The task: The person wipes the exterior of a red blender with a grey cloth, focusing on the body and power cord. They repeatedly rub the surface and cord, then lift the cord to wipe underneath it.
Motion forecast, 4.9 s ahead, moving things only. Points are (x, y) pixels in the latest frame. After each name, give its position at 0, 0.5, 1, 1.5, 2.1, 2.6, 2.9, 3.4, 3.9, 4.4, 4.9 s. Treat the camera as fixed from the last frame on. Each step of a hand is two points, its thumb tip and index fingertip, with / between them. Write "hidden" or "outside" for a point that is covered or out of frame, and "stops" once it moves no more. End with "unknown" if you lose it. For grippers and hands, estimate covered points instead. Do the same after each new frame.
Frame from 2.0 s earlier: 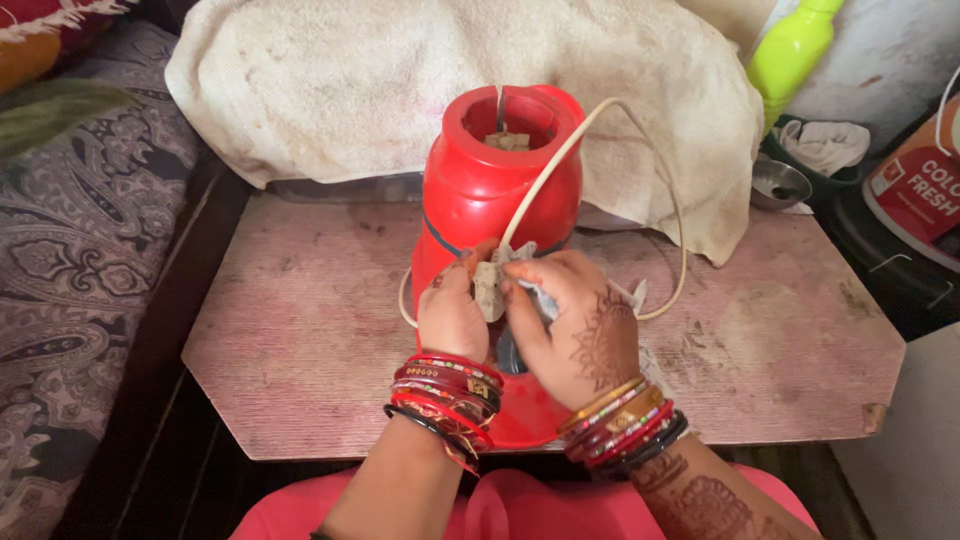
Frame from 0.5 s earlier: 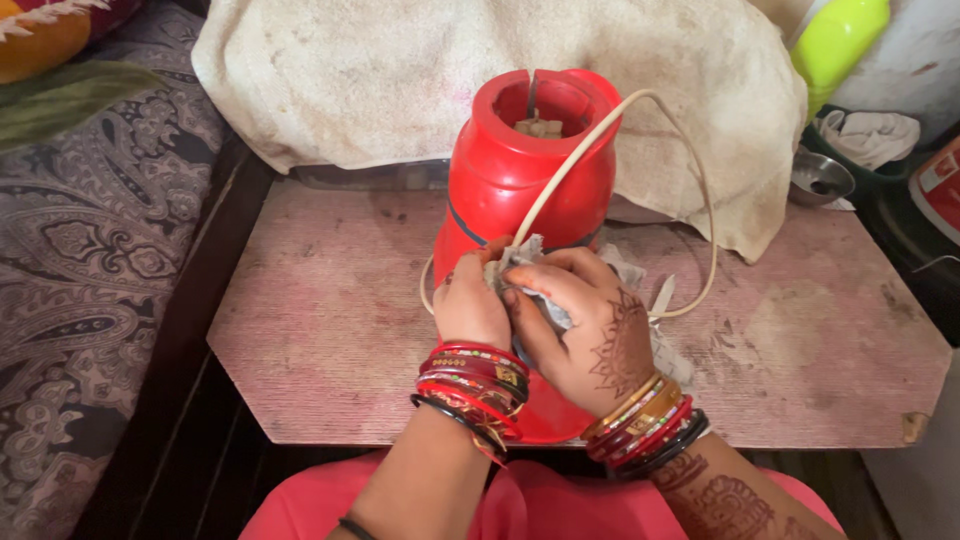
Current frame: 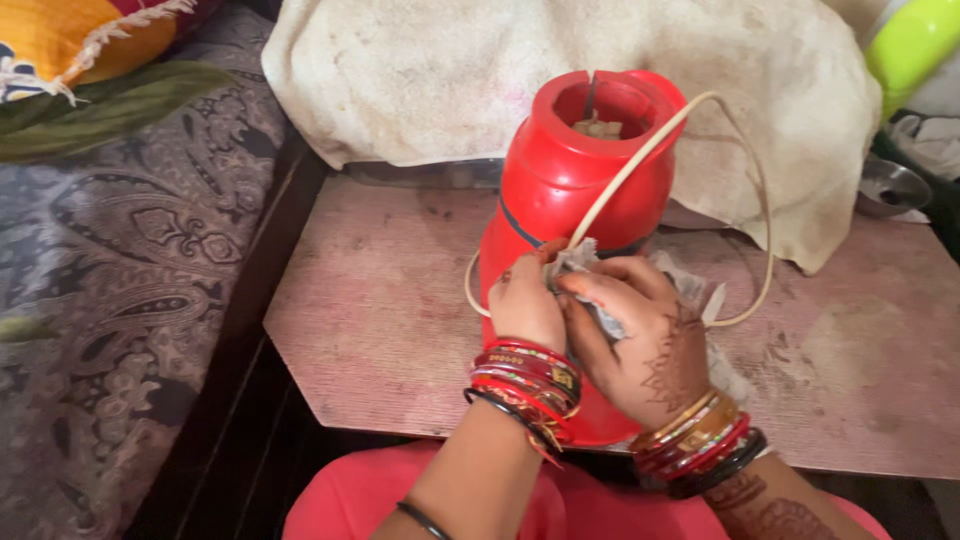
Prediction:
grey cloth: (597, 305) (587, 311) (585, 307) (582, 272) (594, 291) (600, 292) (594, 291) (601, 280) (605, 376) (610, 414) (630, 448)
cream power cord with plug: (717, 99) (711, 97) (690, 101) (698, 98) (693, 104) (693, 101) (688, 99) (677, 99) (678, 96) (671, 113) (682, 119)
left hand: (543, 274)/(558, 242) (534, 260)/(566, 251) (499, 237)/(582, 238) (496, 247)/(582, 236) (490, 241)/(584, 236) (487, 248)/(566, 243) (483, 233)/(566, 234) (478, 231)/(565, 230) (502, 221)/(573, 230) (520, 231)/(590, 247) (548, 250)/(590, 260)
right hand: (568, 302)/(566, 276) (564, 306)/(561, 281) (560, 300)/(557, 275) (571, 308)/(570, 279) (572, 294)/(574, 271) (576, 290)/(574, 265) (570, 287)/(569, 259) (572, 270)/(573, 250) (582, 250)/(592, 237) (604, 251)/(585, 264) (589, 270)/(596, 278)

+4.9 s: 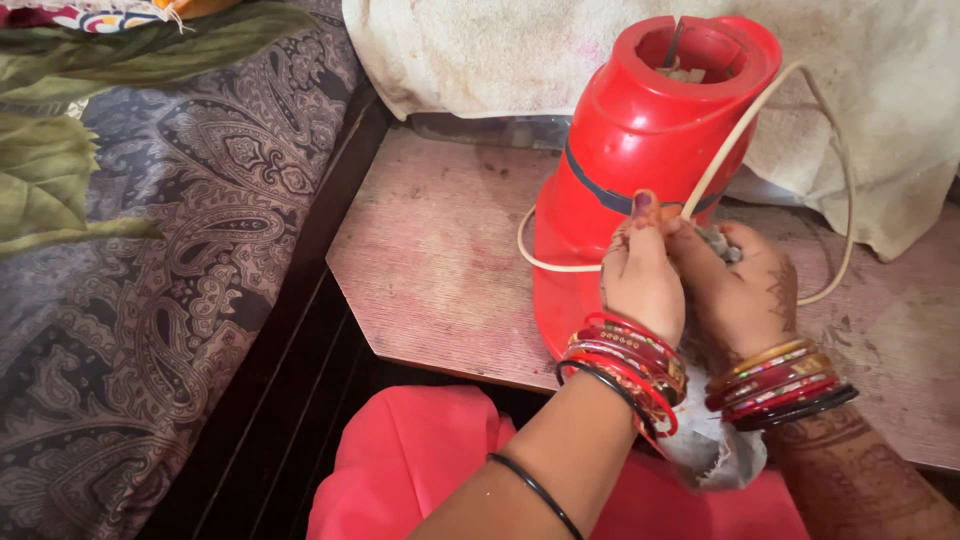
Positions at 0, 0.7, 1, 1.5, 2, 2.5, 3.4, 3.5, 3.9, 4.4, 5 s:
grey cloth: (702, 413) (684, 421) (705, 394) (701, 391) (698, 382) (691, 384) (696, 403) (695, 403) (695, 407) (699, 363) (692, 373)
cream power cord with plug: (804, 71) (809, 76) (808, 79) (838, 86) (808, 95) (839, 82) (832, 92) (831, 90) (832, 98) (835, 100) (846, 94)
left hand: (634, 206)/(674, 223) (707, 211)/(687, 218) (742, 254)/(682, 201) (746, 246)/(660, 174) (741, 252)/(732, 244) (721, 240)/(728, 225) (699, 200)/(710, 184) (700, 201)/(712, 188) (696, 205)/(712, 188) (681, 206)/(707, 187) (593, 185)/(689, 174)
right hand: (677, 229)/(679, 241) (733, 232)/(702, 244) (749, 247)/(728, 244) (744, 241)/(712, 240) (736, 228)/(700, 218) (723, 273)/(701, 252) (752, 233)/(731, 226) (752, 231)/(729, 225) (754, 235)/(731, 225) (754, 233)/(730, 226) (747, 229)/(725, 223)

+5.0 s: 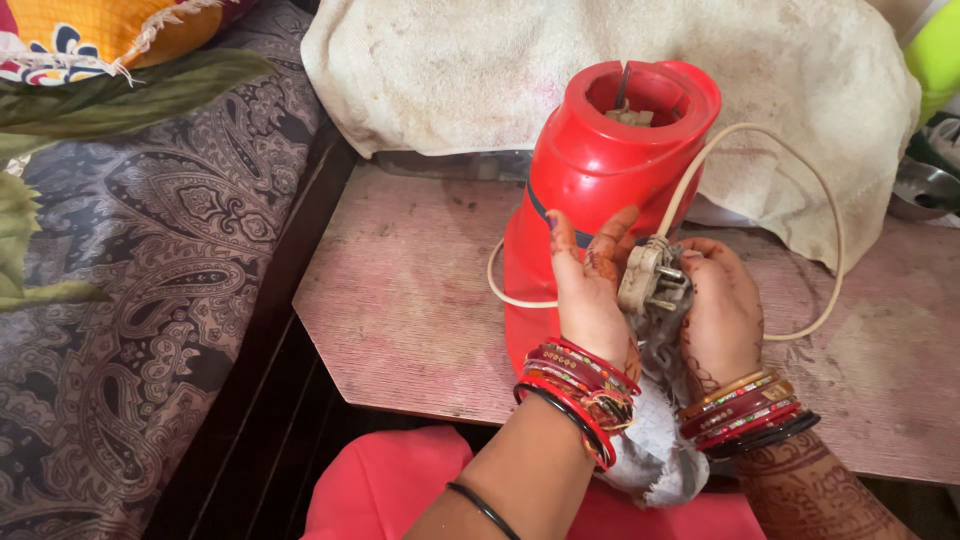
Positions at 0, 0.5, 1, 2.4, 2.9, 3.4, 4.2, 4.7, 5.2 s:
grey cloth: (655, 397) (649, 409) (647, 394) (633, 288) (641, 298) (649, 268) (663, 274) (666, 306) (662, 302)
cream power cord with plug: (771, 133) (773, 143) (771, 138) (802, 144) (821, 148) (800, 159) (775, 158) (773, 175) (773, 179)
left hand: (548, 222)/(639, 207) (541, 225)/(633, 209) (629, 218)/(651, 222) (608, 260)/(633, 243) (601, 260)/(624, 247) (606, 257)/(626, 250) (618, 261)/(637, 240) (634, 271)/(637, 228) (638, 275)/(647, 234)
right hand: (696, 256)/(677, 251) (689, 260)/(669, 256) (677, 250)/(670, 245) (645, 261)/(648, 250) (649, 260)/(651, 246) (640, 268)/(644, 251) (649, 261)/(652, 250) (694, 237)/(680, 240) (674, 244)/(672, 245)

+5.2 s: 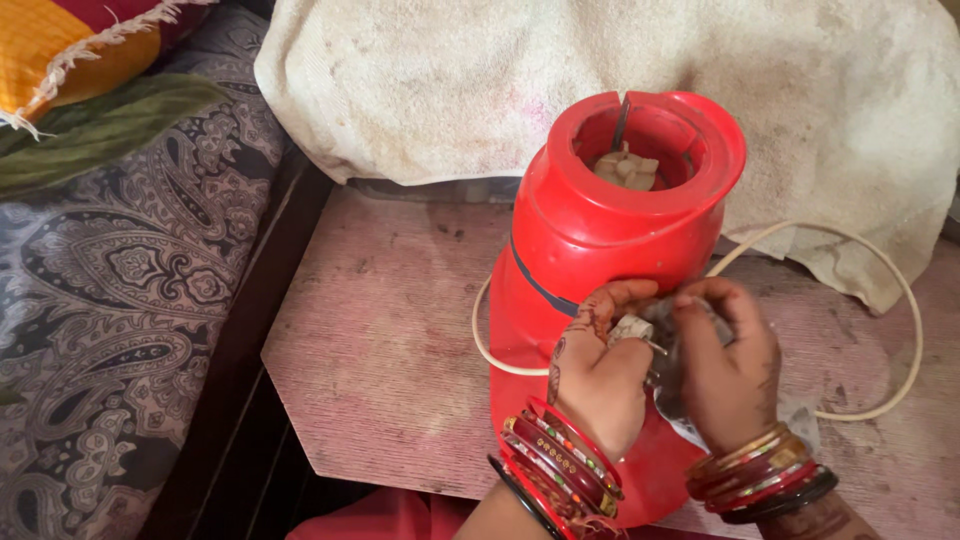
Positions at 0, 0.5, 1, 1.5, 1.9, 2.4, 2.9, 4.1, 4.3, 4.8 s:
grey cloth: (672, 368) (691, 331) (683, 354) (667, 356) (657, 342) (686, 354) (690, 356) (660, 339) (636, 345) (674, 313)
cream power cord with plug: (818, 225) (824, 231) (823, 244) (814, 244) (813, 252) (789, 290) (797, 300) (795, 326) (787, 329) (830, 345)
left hand: (640, 343)/(651, 288) (636, 338)/(652, 298) (630, 340)/(648, 305) (638, 342)/(653, 311) (599, 315)/(650, 312) (624, 284)/(644, 291) (603, 283)/(649, 312) (566, 286)/(608, 295) (548, 286)/(619, 272) (670, 363)/(662, 320)
right hand: (686, 296)/(683, 294) (665, 302)/(660, 301) (723, 296)/(710, 292) (689, 314)/(687, 308) (653, 347)/(660, 325) (722, 318)/(716, 304) (716, 308)/(717, 297) (667, 357)/(673, 322) (625, 390)/(631, 332) (685, 301)/(683, 291)

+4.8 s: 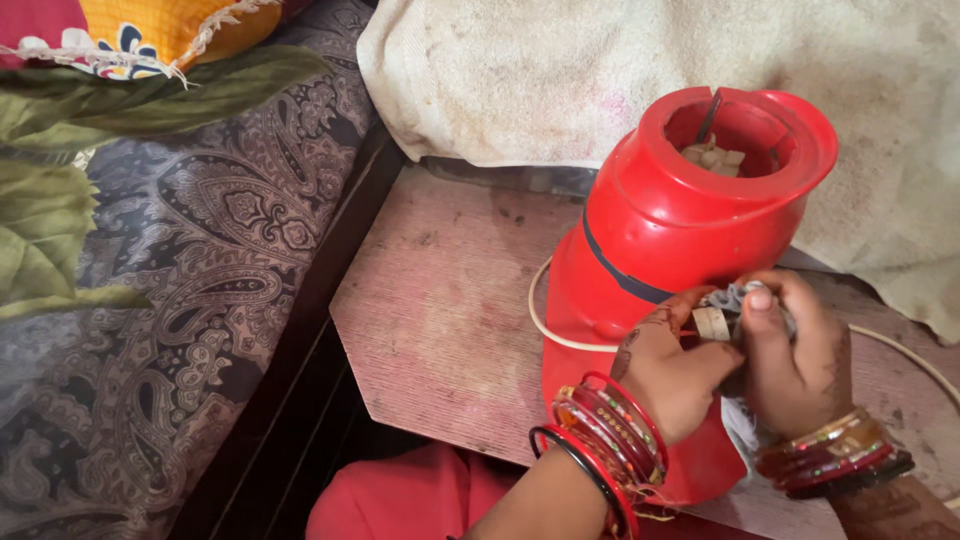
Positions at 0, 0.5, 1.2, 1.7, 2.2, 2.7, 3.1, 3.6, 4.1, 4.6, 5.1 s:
grey cloth: (735, 307) (719, 305) (712, 294) (766, 406) (771, 414) (733, 382) (756, 321) (755, 351) (763, 354) (732, 367) (703, 364)
cream power cord with plug: (893, 347) (891, 356) (909, 360) (946, 389) (707, 331) (919, 388) (904, 399) (891, 386) (905, 401) (880, 390) (907, 393)
left hand: (729, 351)/(722, 313) (701, 309)/(695, 307) (712, 323)/(713, 310) (750, 339)/(696, 294) (744, 345)/(718, 277) (715, 310)/(706, 278) (717, 311)/(708, 290) (696, 281)/(697, 276) (742, 308)/(682, 303) (647, 215)/(635, 229) (610, 245)/(659, 287)
right hand: (749, 295)/(745, 288) (734, 336)/(732, 299) (742, 328)/(729, 301) (790, 271)/(777, 256) (750, 289)/(733, 274) (755, 302)/(742, 289) (749, 333)/(756, 302) (722, 353)/(747, 317) (721, 354)/(717, 320) (685, 372)/(704, 359) (679, 374)/(693, 354)

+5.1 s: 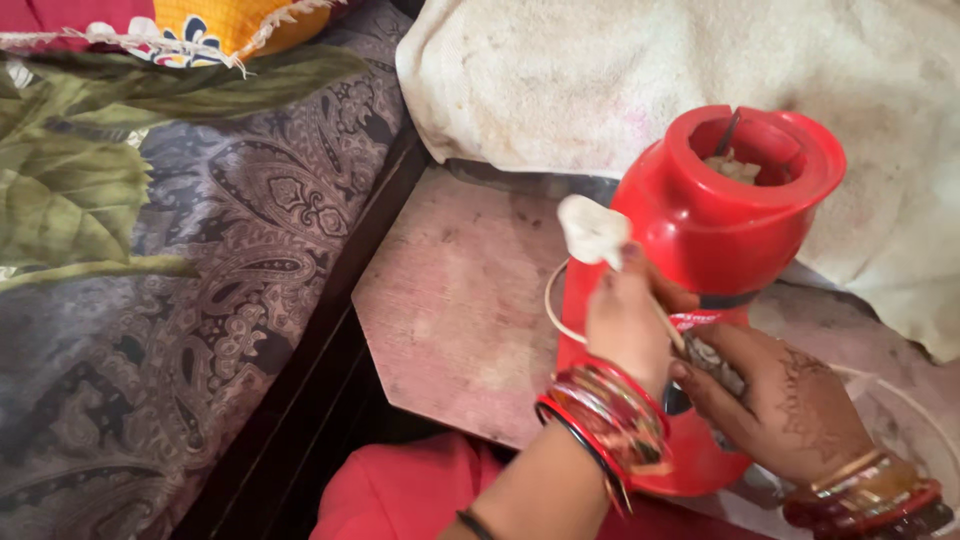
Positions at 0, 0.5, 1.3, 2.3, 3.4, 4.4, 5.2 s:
grey cloth: (711, 363) (745, 360) (738, 514) (738, 352) (637, 331) (645, 328) (637, 326)
cream power cord with plug: (897, 393) (891, 395) (895, 396) (902, 398) (583, 339) (582, 324) (578, 323)
left hand: (630, 249)/(673, 291) (730, 298)/(699, 271) (754, 278)/(733, 251) (724, 298)/(725, 273) (647, 381)/(649, 371) (651, 370)/(652, 359) (650, 364)/(650, 359)
right hand: (688, 372)/(702, 354) (716, 351)/(727, 307) (702, 354)/(714, 322) (705, 349)/(723, 307) (643, 341)/(633, 320) (650, 339)/(653, 326) (641, 343)/(634, 327)

